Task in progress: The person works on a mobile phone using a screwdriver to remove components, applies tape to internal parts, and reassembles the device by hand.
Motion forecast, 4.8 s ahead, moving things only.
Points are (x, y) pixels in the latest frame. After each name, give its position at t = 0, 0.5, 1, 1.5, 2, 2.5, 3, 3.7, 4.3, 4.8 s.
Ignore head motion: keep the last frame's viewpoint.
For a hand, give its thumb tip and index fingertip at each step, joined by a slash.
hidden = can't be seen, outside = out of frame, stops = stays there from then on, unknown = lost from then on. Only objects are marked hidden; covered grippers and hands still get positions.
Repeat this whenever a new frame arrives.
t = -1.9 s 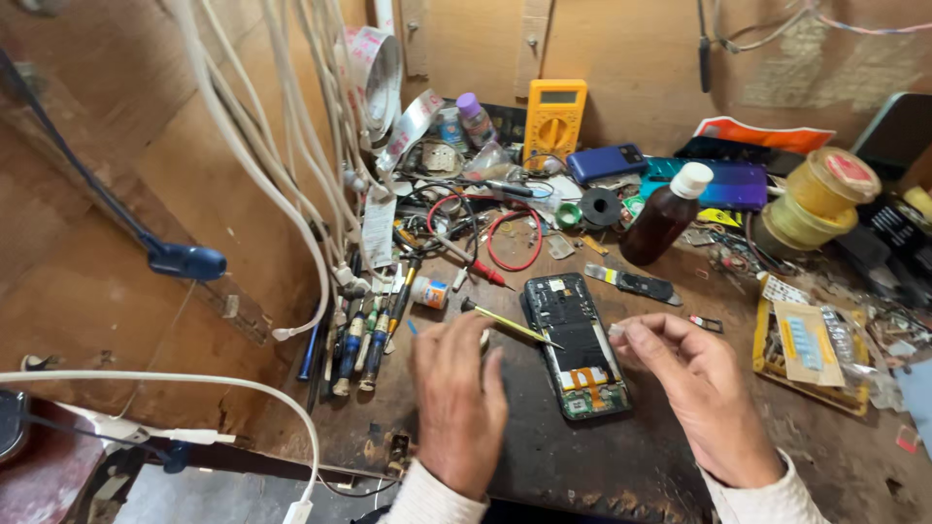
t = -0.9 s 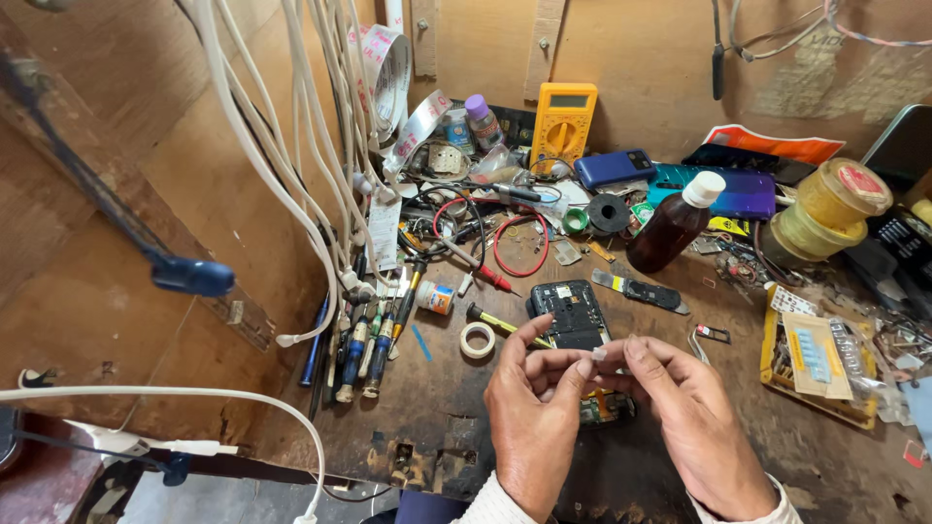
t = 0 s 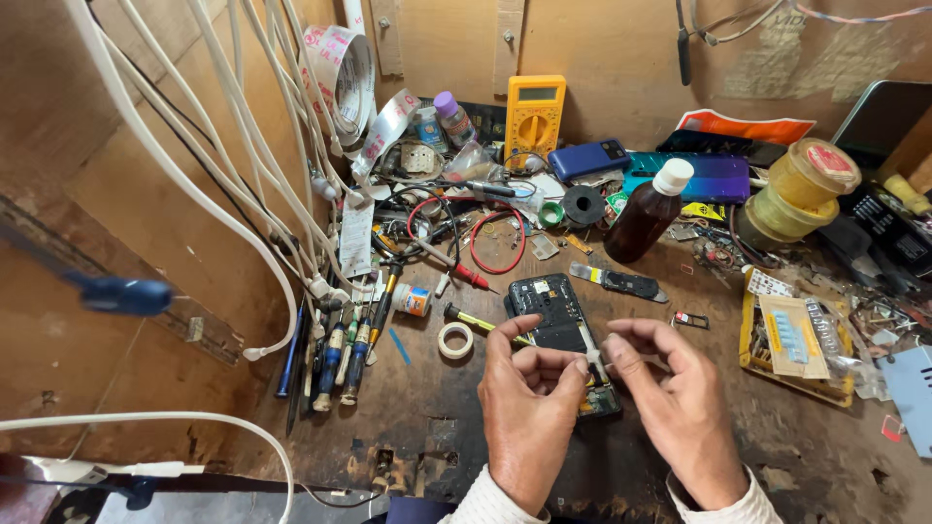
small piece of white tape: (593, 355) (589, 353) (575, 277) (557, 278) (539, 282) (528, 289) (528, 289) (536, 286) (542, 283) hidden
left hand: (579, 362)/(536, 322) (579, 362)/(536, 319) (566, 370)/(562, 327) (557, 387)/(547, 318) (559, 347)/(532, 306) (554, 366)/(527, 302) (551, 369)/(528, 303) (542, 362)/(525, 310) (539, 387)/(533, 312) (539, 377)/(526, 310)
right hand: (618, 347)/(610, 338) (601, 356)/(603, 352) (583, 276)/(591, 273) (568, 276)/(577, 274) (552, 281)/(560, 276) (536, 289)/(544, 280) (536, 289)/(548, 282) (530, 287)/(564, 269) (566, 265)/(574, 248) (548, 324)/(528, 292)

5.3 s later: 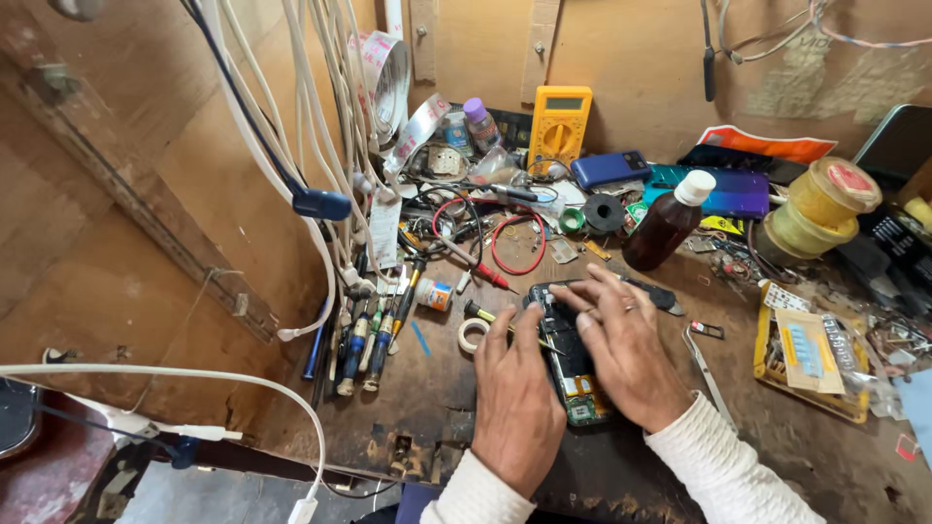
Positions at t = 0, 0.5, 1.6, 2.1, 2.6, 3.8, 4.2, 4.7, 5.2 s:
small roll of white tape: (472, 335) (472, 335) (472, 335) (472, 335) (472, 335) (607, 320) (626, 297) (616, 288) (622, 298)
left hand: (532, 374)/(531, 309) (492, 366)/(485, 314) (570, 364)/(549, 297) (564, 356)/(553, 288) (560, 363)/(551, 307) (598, 329)/(605, 321) (632, 316)/(624, 300) (611, 303)/(609, 281) (621, 314)/(613, 290)
right hand: (583, 318)/(567, 285) (568, 345)/(549, 309) (591, 343)/(593, 308) (592, 343)/(586, 308) (584, 346)/(581, 304) (625, 329)/(616, 296) (642, 299)/(634, 276) (630, 298)/(629, 278) (632, 311)/(641, 274)

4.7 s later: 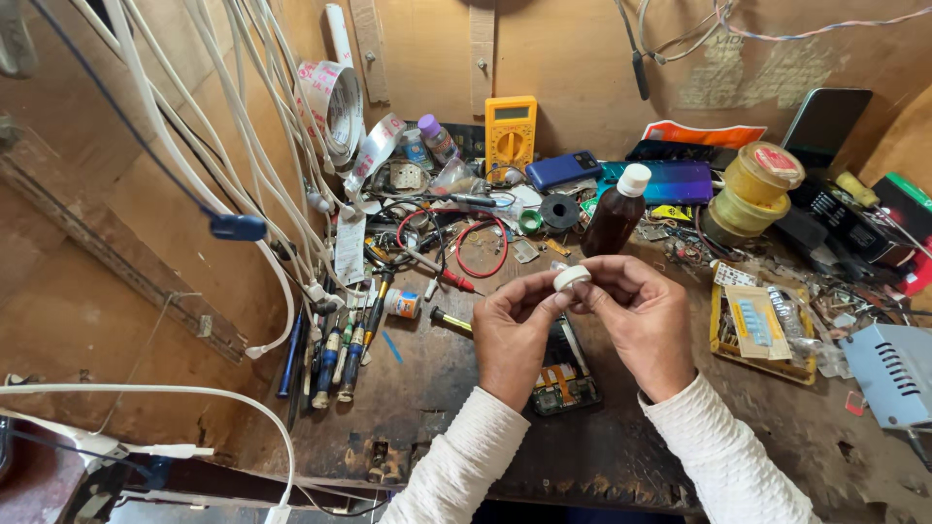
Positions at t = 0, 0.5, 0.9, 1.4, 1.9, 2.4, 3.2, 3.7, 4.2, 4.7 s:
small roll of white tape: (571, 278) (577, 286) (601, 293) (604, 298) (602, 310) (566, 290) (568, 298) (560, 290) (577, 306) (570, 304)
left hand: (564, 292)/(562, 272) (573, 301)/(564, 280) (589, 318)/(579, 287) (594, 324)/(583, 277) (603, 326)/(609, 283) (538, 280)/(557, 286) (552, 305)/(553, 290) (558, 305)/(555, 278) (558, 306)/(573, 298) (559, 313)/(565, 302)
right hand: (582, 285)/(579, 267) (584, 297)/(589, 262) (605, 292)/(594, 275) (608, 296)/(587, 299) (603, 303)/(584, 316) (595, 304)/(592, 282) (587, 298)/(586, 283) (578, 316)/(583, 298) (588, 311)/(591, 289) (590, 312)/(588, 300)

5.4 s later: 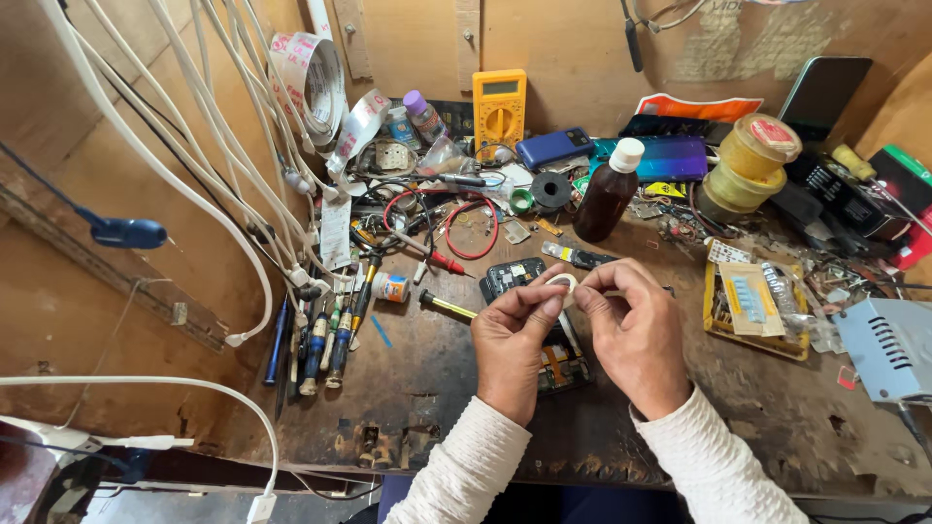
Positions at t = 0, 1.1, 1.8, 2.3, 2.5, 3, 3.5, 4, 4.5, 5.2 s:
small roll of white tape: (561, 288) (548, 287) (553, 295) (547, 293) (544, 295) (545, 300) (544, 305) (546, 305) (541, 313) (445, 314)
left hand: (560, 300)/(563, 291) (543, 298)/(547, 288) (551, 294)/(545, 296) (543, 298)/(538, 293) (543, 299)/(537, 293) (553, 303)/(542, 300) (545, 307)/(540, 307) (552, 310)/(543, 306) (548, 320)/(538, 316) (460, 331)/(450, 325)
right hand: (579, 288)/(587, 290) (565, 287)/(573, 287) (574, 288)/(578, 293) (562, 298)/(559, 285) (562, 295)/(563, 289) (572, 300)/(575, 296) (607, 282)/(595, 278) (572, 309)/(572, 299) (562, 324)/(569, 315) (593, 291)/(573, 293)

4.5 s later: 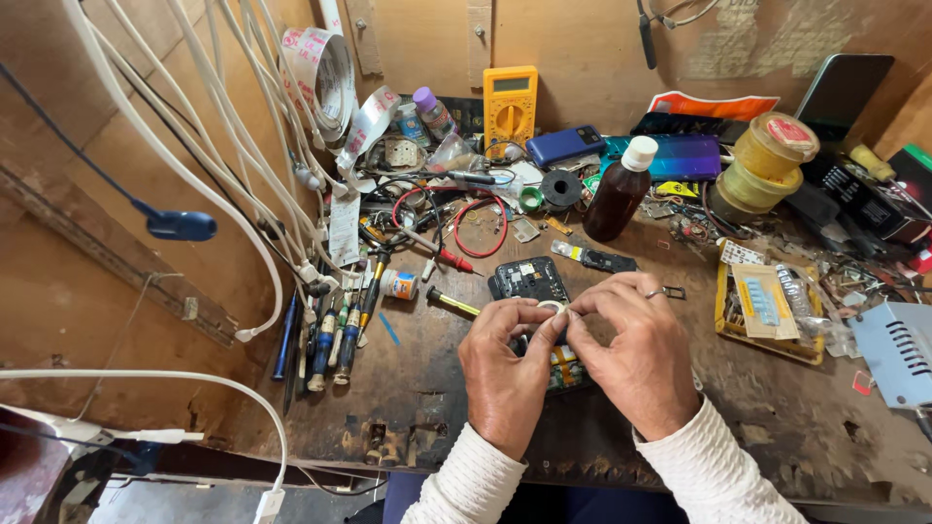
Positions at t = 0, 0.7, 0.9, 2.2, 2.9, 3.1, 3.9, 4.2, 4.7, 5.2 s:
small roll of white tape: (552, 310) (456, 310) (419, 314) (413, 329) stops
small piece of white tape: hidden (579, 289) (574, 284) (574, 288) (576, 276) (576, 270) (569, 274) (572, 285) (575, 295) (563, 287)
left hand: (558, 317)/(548, 312) (470, 327)/(460, 321) (427, 332)/(417, 319) (562, 295)/(528, 258) (563, 284)/(520, 236) (566, 276)/(520, 226) (562, 274)/(516, 241) (551, 288)/(528, 268) (554, 296)/(537, 279) (541, 291)/(535, 282)
right hand: (573, 321)/(580, 312) (604, 288)/(584, 290) (615, 274)/(575, 288) (620, 280)/(574, 294) (624, 302)/(584, 266) (613, 312)/(588, 261) (616, 287)/(623, 251) (604, 298)/(613, 287) (591, 304)/(589, 296) (600, 273)/(609, 276)

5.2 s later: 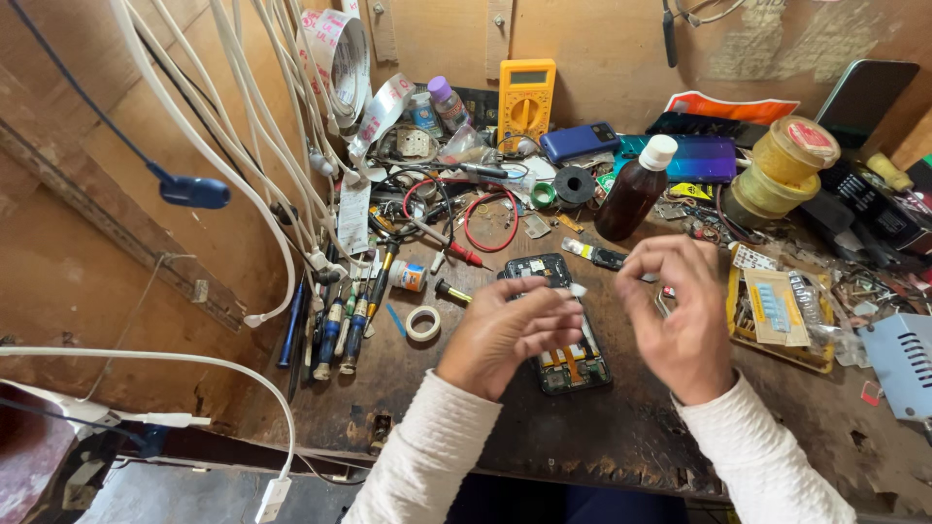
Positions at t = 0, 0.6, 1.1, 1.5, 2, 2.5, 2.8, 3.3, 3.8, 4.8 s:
small piece of white tape: (578, 290) (568, 290) (588, 307) (590, 311) (595, 313) (592, 316) (595, 312) (568, 258) (555, 257) (550, 261)
left hand: (556, 293)/(549, 283) (550, 295)/(542, 279) (567, 309)/(564, 290) (572, 311)/(567, 292) (573, 312)/(567, 291) (573, 314)/(566, 293) (569, 313)/(566, 297) (551, 333)/(556, 280) stops
right hand: (618, 278)/(627, 281) (598, 300)/(608, 292) (598, 314)/(603, 305) (597, 315)/(607, 307) (601, 320)/(612, 313) (599, 321)/(610, 314) (606, 310)/(616, 305) (570, 259)/(572, 268) (555, 257)/(559, 267) (551, 259)/(567, 257)

